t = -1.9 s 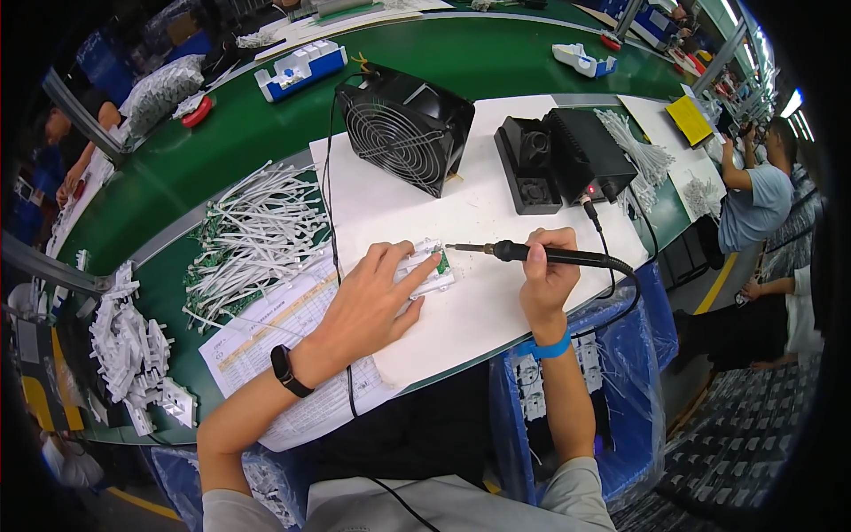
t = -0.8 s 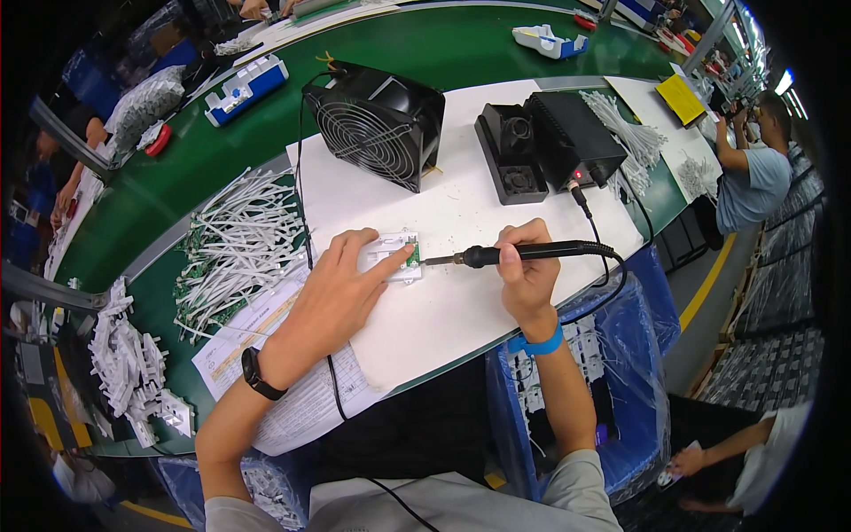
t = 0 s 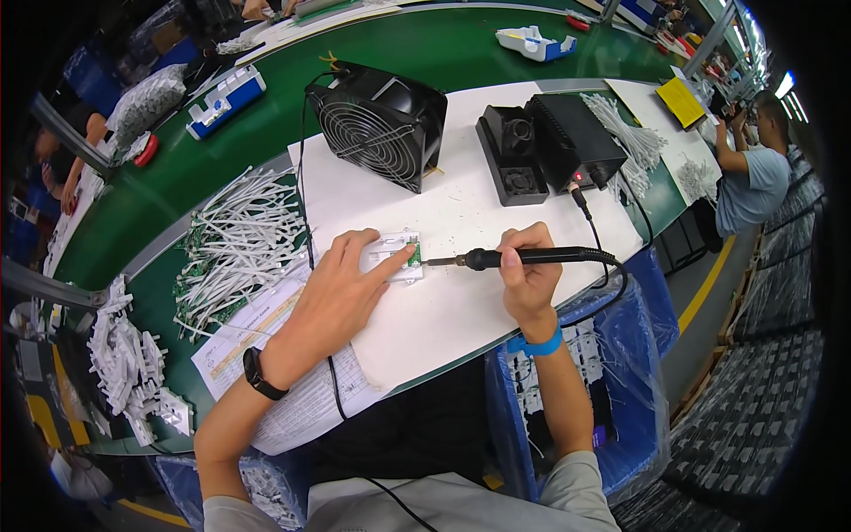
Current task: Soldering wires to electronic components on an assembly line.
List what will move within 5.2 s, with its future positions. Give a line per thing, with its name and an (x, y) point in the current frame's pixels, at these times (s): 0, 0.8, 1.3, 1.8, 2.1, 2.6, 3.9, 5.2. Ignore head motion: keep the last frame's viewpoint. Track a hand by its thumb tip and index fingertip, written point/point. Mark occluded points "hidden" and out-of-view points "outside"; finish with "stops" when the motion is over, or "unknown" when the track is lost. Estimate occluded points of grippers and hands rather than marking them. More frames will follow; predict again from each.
black soldering iron: (499, 258) (532, 230) (488, 265) (474, 265) (468, 268) (470, 275) (483, 278) (534, 121)
white plastic housing with circuit board: (394, 258) (410, 268) (411, 264) (411, 263) (411, 263) (411, 263) (401, 262) (417, 255)
left hand: (381, 282)/(411, 249) (395, 307)/(408, 269) (420, 303)/(416, 277) (424, 304)/(419, 278) unknown
right hand: (497, 249)/(505, 247) (543, 231)/(544, 219) (502, 248)/(510, 253) (485, 248)/(495, 254) (480, 250)/(492, 256) (487, 255)/(497, 260) (507, 259)/(509, 264) (542, 120)/(545, 116)

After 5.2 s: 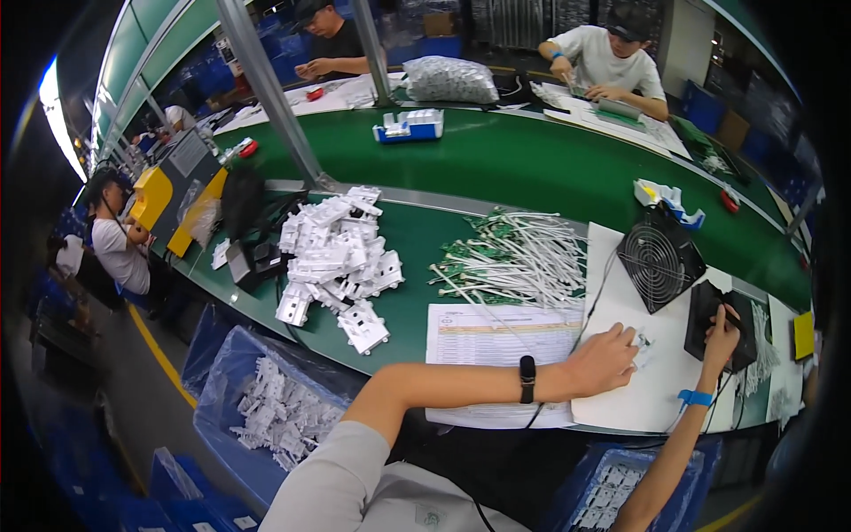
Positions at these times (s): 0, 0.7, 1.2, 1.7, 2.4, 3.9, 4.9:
black soldering iron: (719, 305) (731, 328) stops
white plastic housing with circuit board: (638, 348) (547, 145) (416, 154) stops
white plastic housing: hidden hidden (340, 209) (342, 205) (337, 196) (500, 267) (541, 297)
small green circuit board with white wire: hidden hidden hidden (527, 205) (589, 236) (546, 316) (590, 316)
left hand: (624, 372)/(628, 354) (516, 153)/(508, 147) (418, 183)/(400, 162) (350, 220)/(348, 190) (329, 215)/(333, 181) (494, 259)/(506, 274) (542, 329)/(549, 267)
right hand: (722, 306)/(724, 304) (645, 358)/(639, 352) (539, 202)/(537, 195) (535, 211)/(537, 211) (567, 231)/(568, 225) (544, 323)/(554, 319) (594, 328)/(585, 317)

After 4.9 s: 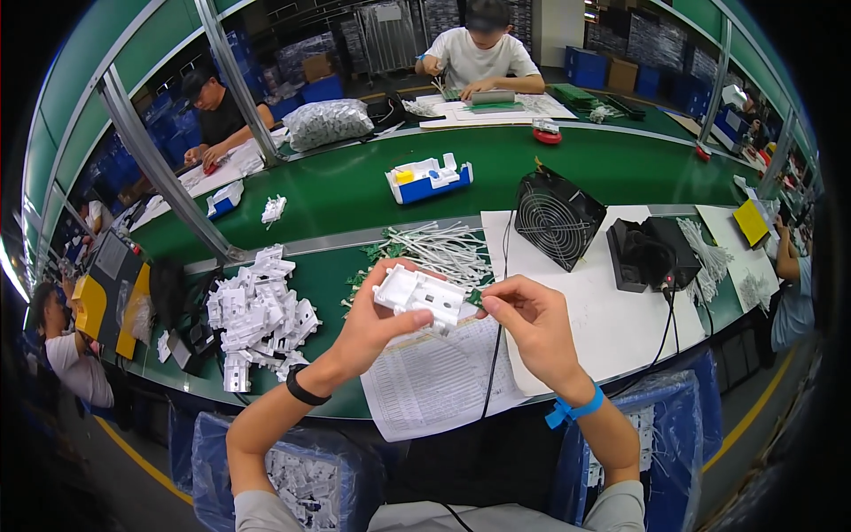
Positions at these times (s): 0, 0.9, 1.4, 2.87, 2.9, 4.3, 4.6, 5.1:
white plastic housing: (420, 297) (464, 335) (452, 301) (459, 321) (459, 320) (573, 291) (557, 303) (553, 326)
small green circuit board with white wire: (476, 298) (512, 268) (501, 280) (477, 316) (477, 315) (575, 279) (566, 290) (564, 317)
left hand: (431, 324)/(421, 268) (444, 311)/(485, 324) (430, 284)/(468, 289) (473, 326)/(472, 312) (473, 321)/(472, 307) (570, 276)/(572, 261) (563, 292)/(563, 269) (563, 320)/(555, 300)
right hand: (483, 307)/(473, 300) (521, 284)/(503, 261) (516, 288)/(487, 280) (473, 328)/(480, 313) (473, 327)/(480, 311) (576, 328)/(569, 313) (608, 298)/(598, 289) (641, 242)/(641, 245)

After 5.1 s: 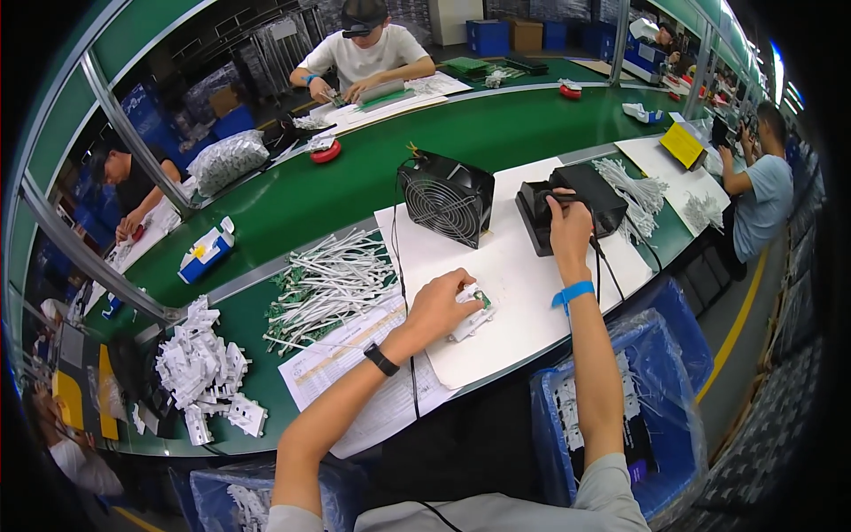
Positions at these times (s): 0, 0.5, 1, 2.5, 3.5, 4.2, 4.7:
black soldering iron: (564, 198) (574, 208) (560, 251) (532, 270) (526, 274) (528, 274) (549, 249)
white plastic housing: (469, 311) (471, 297) (466, 296) (465, 298) (456, 289) (456, 288) (470, 285)
small green circuit board with white wire: (480, 298) (482, 289) (478, 289) (477, 295) (470, 286) (470, 285) (480, 273)
left hand: (479, 302)/(467, 283) (477, 295)/(476, 276) (472, 318)/(478, 296) (460, 320)/(474, 289) (450, 306)/(468, 282) (451, 305)/(468, 281) (477, 306)/(474, 273)
right hand: (551, 197)/(554, 200) (570, 200)/(573, 204) (558, 242)/(562, 245) (535, 264)/(539, 267) (524, 275)/(528, 276) (525, 276)/(530, 275) (549, 254)/(553, 246)

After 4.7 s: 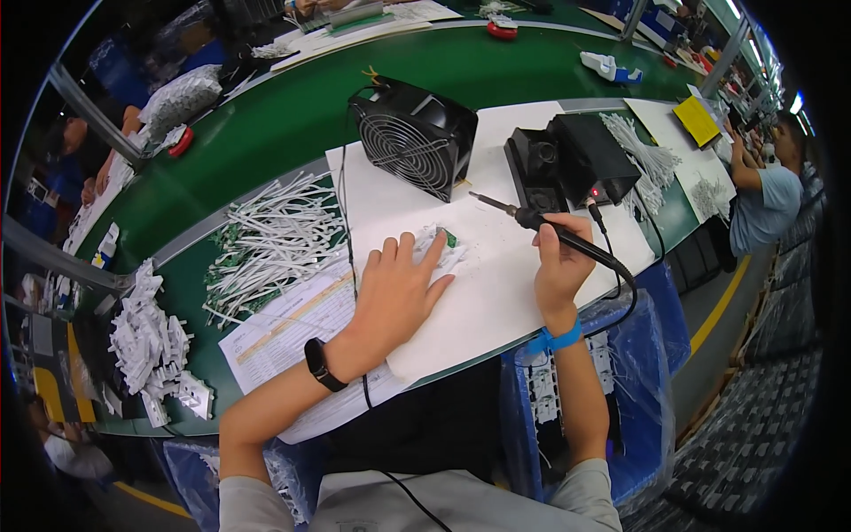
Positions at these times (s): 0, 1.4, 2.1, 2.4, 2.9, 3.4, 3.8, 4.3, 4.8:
black soldering iron: (540, 222) (500, 259) (525, 259) (524, 260) (522, 262) (524, 264) (510, 259) (506, 262) (521, 261)
left hand: (442, 279)/(440, 237) (446, 303)/(434, 275) stops
right hand: (537, 225)/(545, 216) (491, 252)/(503, 254) (535, 246)/(535, 254) (530, 246)/(533, 257) (525, 248)/(529, 259) (527, 250)/(532, 259) (513, 249)/(518, 250) (503, 253)/(512, 258) (531, 246)/(533, 254)

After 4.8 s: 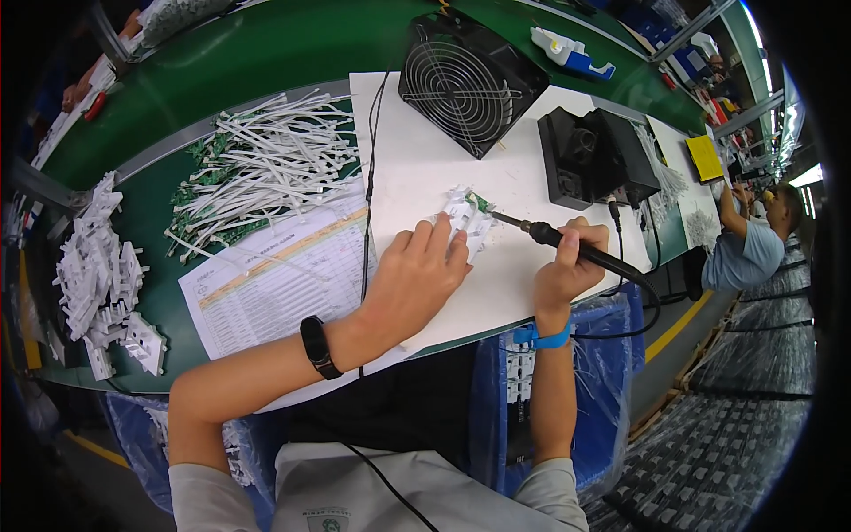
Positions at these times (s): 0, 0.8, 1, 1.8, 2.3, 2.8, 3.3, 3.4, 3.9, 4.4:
black soldering iron: (555, 238) (639, 197) (609, 150) stops
white plastic housing: (467, 219) (467, 218) (469, 219) (240, 56) (120, 108) stops
white plastic housing: hidden hidden hidden hidden hidden (90, 295) (75, 274) (56, 265) (127, 266) (184, 227)
small green circuit board with white wire: hidden hidden hidden hidden hidden (233, 120) (199, 23) (210, 17) (241, 327) (272, 200)
left hand: (459, 266)/(455, 235) (458, 266)/(457, 234) (462, 267)/(459, 236) (242, 65)/(220, 75) (164, 128)/(148, 121) (105, 327)/(83, 273) (87, 286)/(74, 249) (74, 281)/(57, 242) (150, 313)/(75, 195) (155, 221)/(163, 196)
right hand: (571, 226)/(567, 234) (654, 188)/(647, 190) (613, 138)/(611, 144) (565, 229)/(558, 249) (242, 172)/(260, 166) (230, 117)/(234, 111) (191, 26)/(190, 25) (197, 17)/(193, 25) (133, 251)/(148, 232) (248, 191)/(237, 191)

